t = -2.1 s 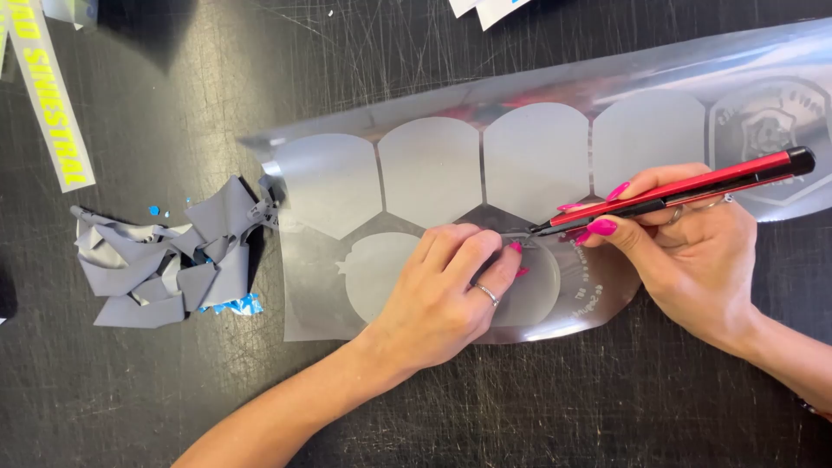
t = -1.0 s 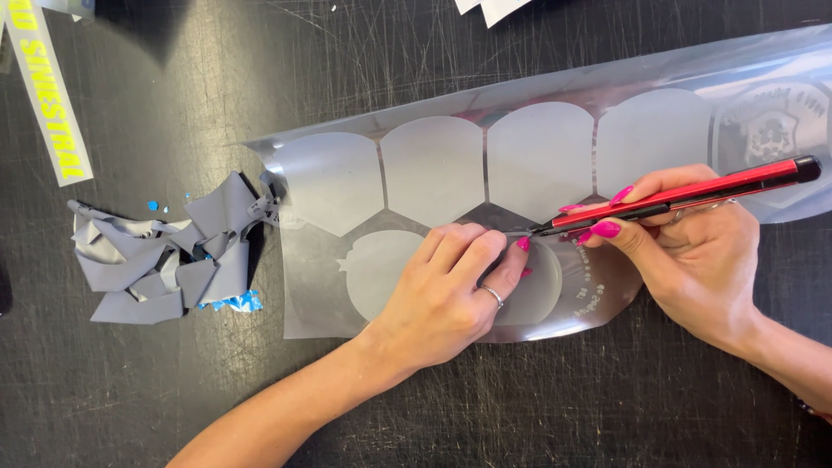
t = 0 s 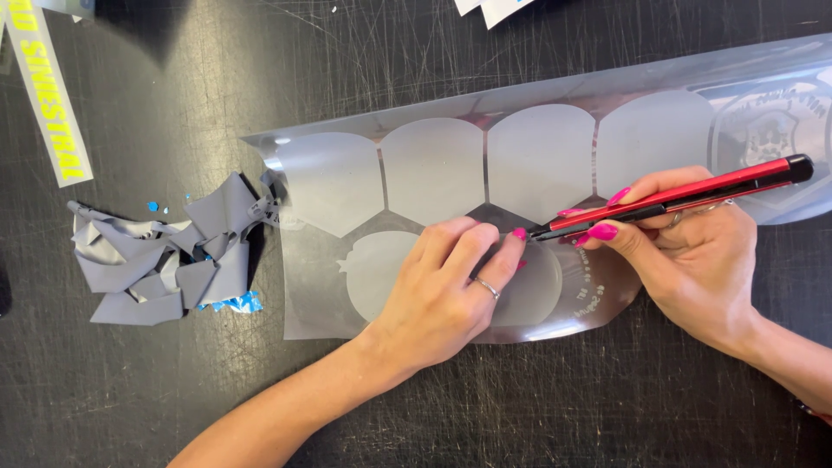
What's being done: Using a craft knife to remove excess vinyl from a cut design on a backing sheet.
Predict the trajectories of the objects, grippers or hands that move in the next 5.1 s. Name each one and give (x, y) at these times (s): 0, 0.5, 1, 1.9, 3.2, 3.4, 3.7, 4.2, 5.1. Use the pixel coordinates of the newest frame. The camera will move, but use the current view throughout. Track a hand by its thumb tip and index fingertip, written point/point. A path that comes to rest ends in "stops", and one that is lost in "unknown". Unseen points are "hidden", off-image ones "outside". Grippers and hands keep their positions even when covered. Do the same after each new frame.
red and black craft knife: (673, 200) (673, 201) (671, 199) (677, 197) (699, 225) (702, 228) (648, 333) (653, 314) (662, 301)
left hand: (504, 247)/(517, 234) (496, 252)/(512, 247) (510, 242)/(512, 236) (495, 238)/(508, 216) (472, 293)/(469, 223) (469, 288)/(470, 225) (473, 298)/(499, 255) (497, 330)/(507, 257) (499, 326)/(508, 257)
right hand: (600, 227)/(600, 233) (600, 221)/(596, 229) (602, 221)/(595, 233) (602, 224)/(609, 255) (788, 161)/(781, 151) (656, 219)/(649, 213) (589, 270)/(595, 287) (582, 260)/(578, 273) (581, 261)/(584, 272)

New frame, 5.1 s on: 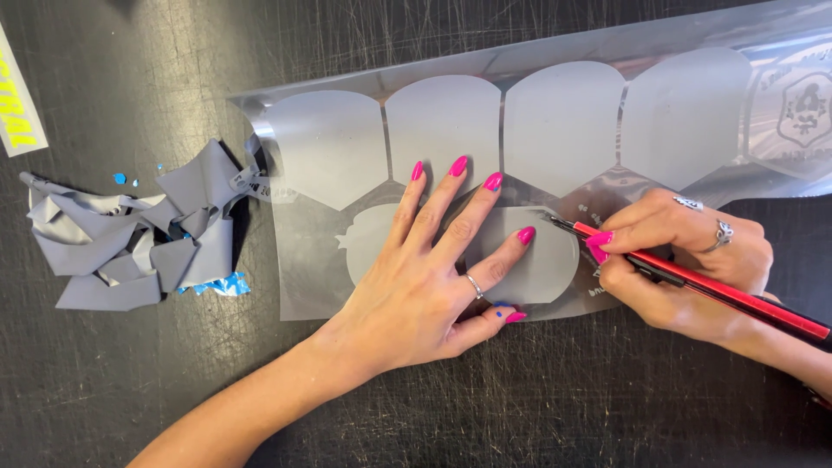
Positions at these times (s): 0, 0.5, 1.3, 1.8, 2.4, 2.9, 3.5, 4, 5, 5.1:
red and black craft knife: (695, 282) (702, 296) (712, 254) (661, 315) (675, 329) (673, 330) (666, 324) (659, 326) (683, 318) (688, 306)
left hand: (515, 311)/(528, 236) (515, 311)/(528, 236) (516, 310)/(530, 234) (497, 264)/(506, 210) (521, 209)/(526, 208) (516, 203)/(525, 202) (521, 201)/(525, 203) (516, 202)/(525, 205) (520, 200)/(528, 204) (526, 202)/(528, 207)
right hand: (604, 240)/(609, 252) (610, 241)/(612, 258) (617, 225)/(635, 199) (586, 252)/(591, 255) (608, 276)/(600, 277) (611, 272)/(599, 276) (601, 263)/(596, 274) (602, 262)/(594, 281) (626, 251)/(623, 266) (630, 240)/(631, 256)

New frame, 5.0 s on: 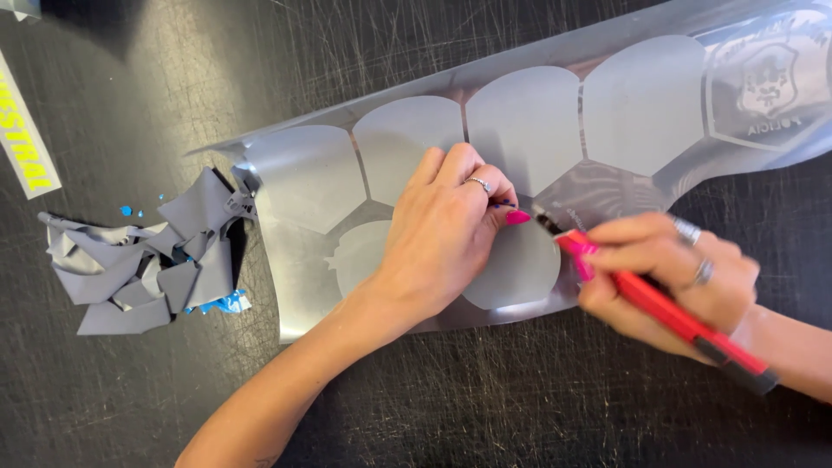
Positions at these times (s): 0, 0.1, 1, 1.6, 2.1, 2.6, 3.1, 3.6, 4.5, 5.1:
red and black craft knife: (657, 304) (661, 292) (643, 299) (710, 207) (653, 121) (650, 124) (648, 125) (650, 127) (651, 119) (651, 115)
thin strip of gray vinyl: (504, 205) (504, 204) (502, 205) (501, 205) (511, 219) (511, 219) (506, 218) (514, 216) (530, 213) (526, 206)
left hand: (497, 201)/(503, 205) (502, 203)/(504, 207) (495, 205)/(499, 207) (491, 209)/(501, 206) (499, 264)/(494, 239) (500, 261)/(500, 239) (488, 263)/(510, 227) (510, 253)/(511, 225) (517, 222)/(521, 216) (514, 217)/(522, 216)
right hand: (600, 242)/(595, 258) (601, 232)/(603, 248) (579, 241)/(578, 267) (643, 211)/(673, 163) (602, 139)/(615, 132) (589, 144)/(605, 150) (585, 146)/(602, 151) (585, 153)/(604, 151) (588, 149)/(606, 147) (584, 148)/(600, 151)

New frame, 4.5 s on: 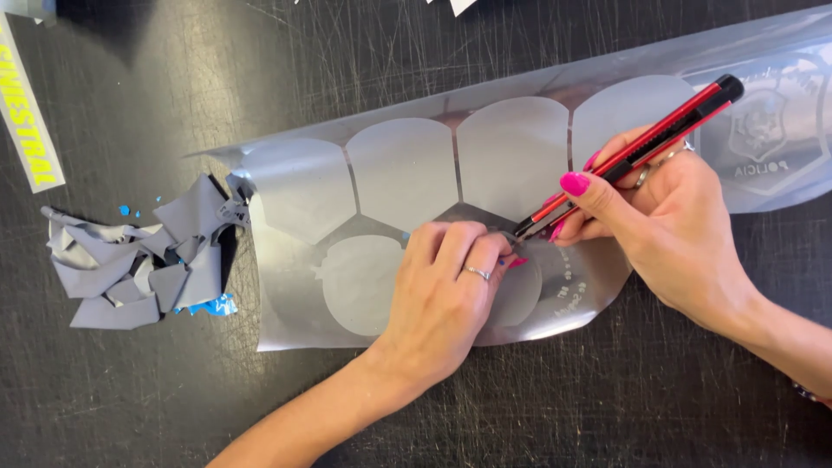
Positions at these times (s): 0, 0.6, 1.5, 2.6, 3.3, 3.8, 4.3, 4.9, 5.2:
left hand: (497, 247)/(500, 242) (495, 242)/(501, 241) (482, 248)/(498, 241) (483, 249)/(497, 248) (506, 259)/(500, 243) (488, 238)/(505, 238) (480, 236)/(506, 238) (469, 239)/(505, 239) (477, 239)/(505, 242)

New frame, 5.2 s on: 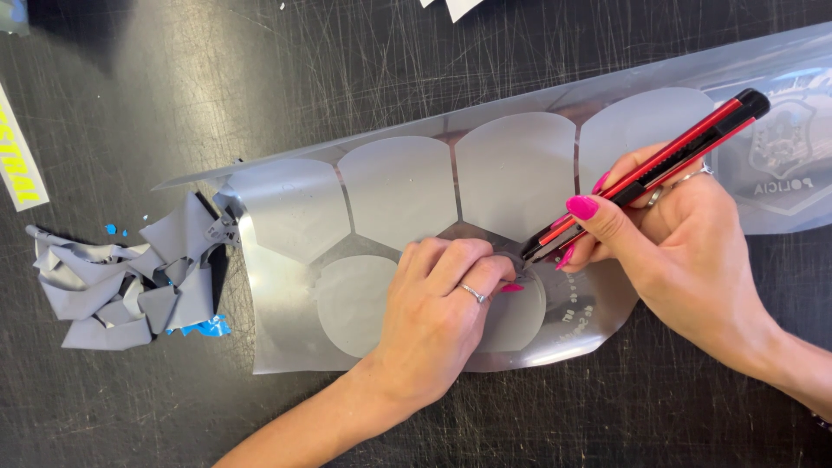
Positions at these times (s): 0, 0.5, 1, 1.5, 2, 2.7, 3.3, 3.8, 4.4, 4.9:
left hand: (478, 262)/(507, 268) (473, 264)/(504, 268) (472, 266)/(502, 268) (468, 265)/(502, 271) (469, 267)/(503, 273) (467, 274)/(502, 276) (467, 271)/(500, 274) (467, 274)/(499, 278) stops
right hand: (574, 203)/(599, 205) (576, 207)/(592, 240) (575, 206)/(598, 214) (577, 205)/(594, 237) (575, 205)/(599, 209) (573, 206)/(591, 245) (572, 207)/(593, 237) (572, 206)/(596, 226) (571, 210)/(597, 242) (570, 210)/(597, 225)

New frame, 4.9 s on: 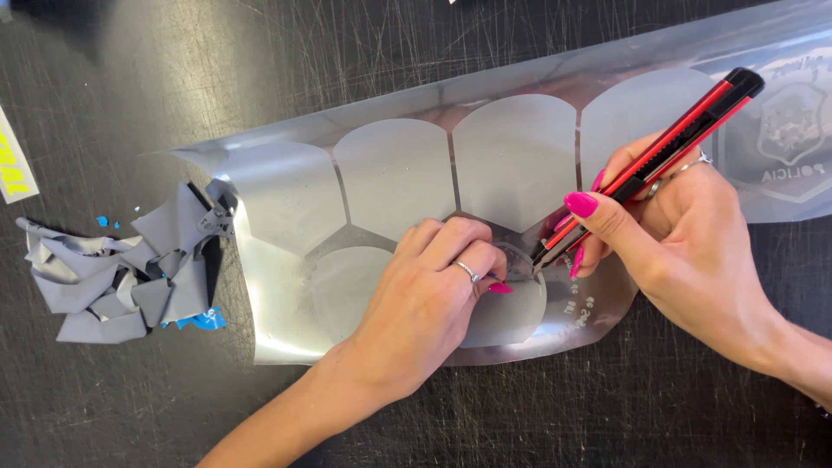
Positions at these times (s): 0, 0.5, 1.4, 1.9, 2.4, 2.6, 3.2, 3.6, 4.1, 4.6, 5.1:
thin strip of gray vinyl: (517, 268) (519, 269) (523, 293) (537, 287) (537, 288) (535, 289) (529, 287) (530, 287) (529, 283) stops
left hand: (462, 271)/(494, 273) (460, 271)/(493, 272) (510, 287)/(514, 277) (496, 282)/(516, 279) (502, 275)/(522, 274) (500, 274)/(519, 275) (482, 278)/(515, 276) (500, 273)/(517, 278) (486, 277)/(513, 273) (495, 284)/(511, 278) (489, 283)/(510, 277)

